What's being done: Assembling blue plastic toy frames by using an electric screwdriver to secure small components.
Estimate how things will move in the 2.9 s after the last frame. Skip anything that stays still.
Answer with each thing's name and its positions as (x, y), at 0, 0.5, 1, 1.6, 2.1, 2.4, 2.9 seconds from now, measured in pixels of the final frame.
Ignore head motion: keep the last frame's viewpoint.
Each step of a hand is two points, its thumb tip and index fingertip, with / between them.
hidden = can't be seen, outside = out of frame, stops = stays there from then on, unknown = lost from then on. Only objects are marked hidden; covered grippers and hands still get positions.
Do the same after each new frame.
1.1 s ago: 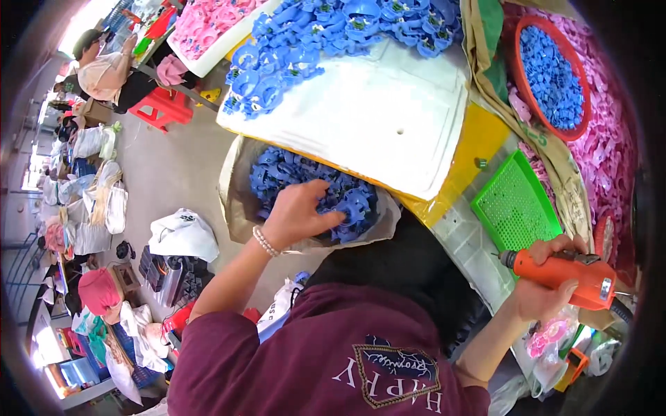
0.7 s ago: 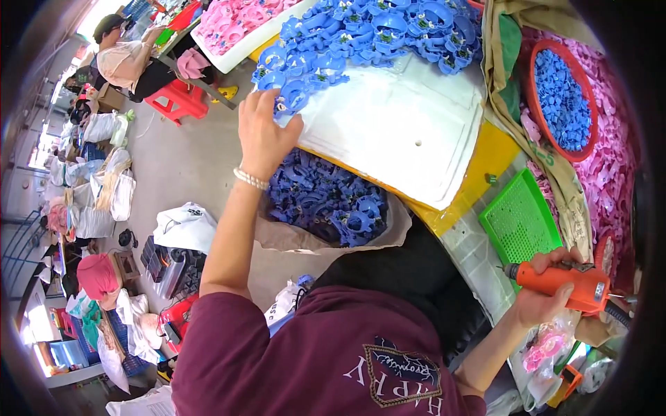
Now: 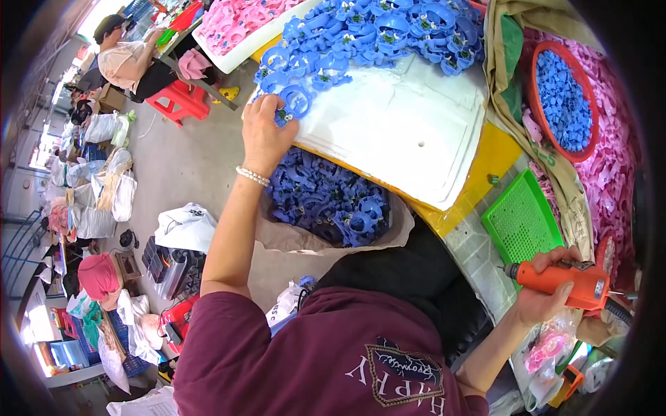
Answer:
orange electric screwdriver: (560, 283) (560, 282) (564, 283) (569, 285) (576, 285) (575, 283) (588, 268)
blue plastic toy frame: (292, 103) (298, 109) (302, 110) (394, 148) (486, 227) (486, 241) (484, 249)
left hand: (289, 118)/(282, 105) (293, 122)/(281, 100) (293, 123)/(282, 93) (390, 170)/(401, 143) (480, 250)/(488, 229) (477, 267)/(488, 235) (476, 273)/(487, 229)
right hand: (570, 287)/(573, 248) (571, 285)/(573, 248) (573, 284)/(575, 250) (579, 289)/(582, 251) (583, 285)/(585, 247) (582, 282)/(584, 247) (594, 252)/(594, 234)

